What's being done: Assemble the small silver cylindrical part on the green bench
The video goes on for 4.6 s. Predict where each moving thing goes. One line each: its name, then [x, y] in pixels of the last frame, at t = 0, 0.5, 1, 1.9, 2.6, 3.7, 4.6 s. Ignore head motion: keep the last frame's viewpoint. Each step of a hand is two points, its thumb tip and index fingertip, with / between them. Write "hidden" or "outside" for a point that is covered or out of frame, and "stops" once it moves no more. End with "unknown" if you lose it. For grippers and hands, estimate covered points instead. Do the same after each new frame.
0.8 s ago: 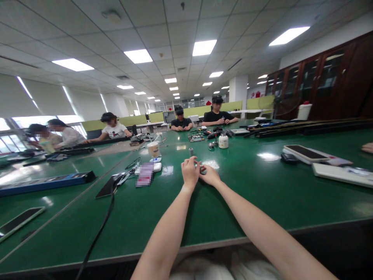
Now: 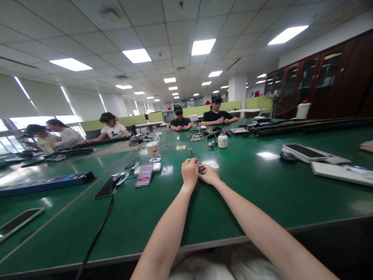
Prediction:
left hand: [199, 163]/[198, 162] [199, 163]/[198, 161] [198, 163]/[198, 161] [192, 169]/[188, 168] [194, 161]/[194, 161] [198, 163]/[197, 164] [196, 160]/[195, 162]

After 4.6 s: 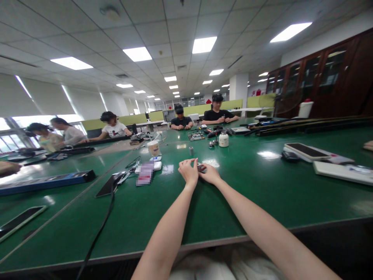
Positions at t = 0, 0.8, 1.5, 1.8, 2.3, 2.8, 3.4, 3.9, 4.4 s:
left hand: [196, 159]/[195, 161] [194, 169]/[192, 169] [191, 169]/[189, 165] [188, 170]/[190, 167] [188, 172]/[188, 172] [191, 169]/[193, 169] [196, 163]/[201, 161] [197, 165]/[202, 163] unknown

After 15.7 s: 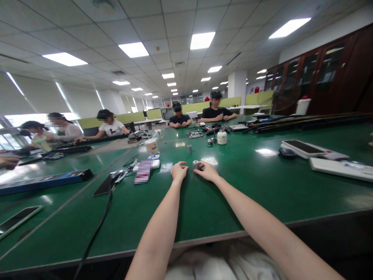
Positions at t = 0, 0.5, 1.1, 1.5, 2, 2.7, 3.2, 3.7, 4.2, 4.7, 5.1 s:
left hand: [188, 166]/[186, 163] [190, 162]/[189, 160] [194, 160]/[195, 158] [196, 160]/[196, 159] [195, 160]/[193, 157] [191, 167]/[190, 164] [192, 169]/[195, 164] [191, 169]/[196, 168] [192, 169]/[195, 165] unknown

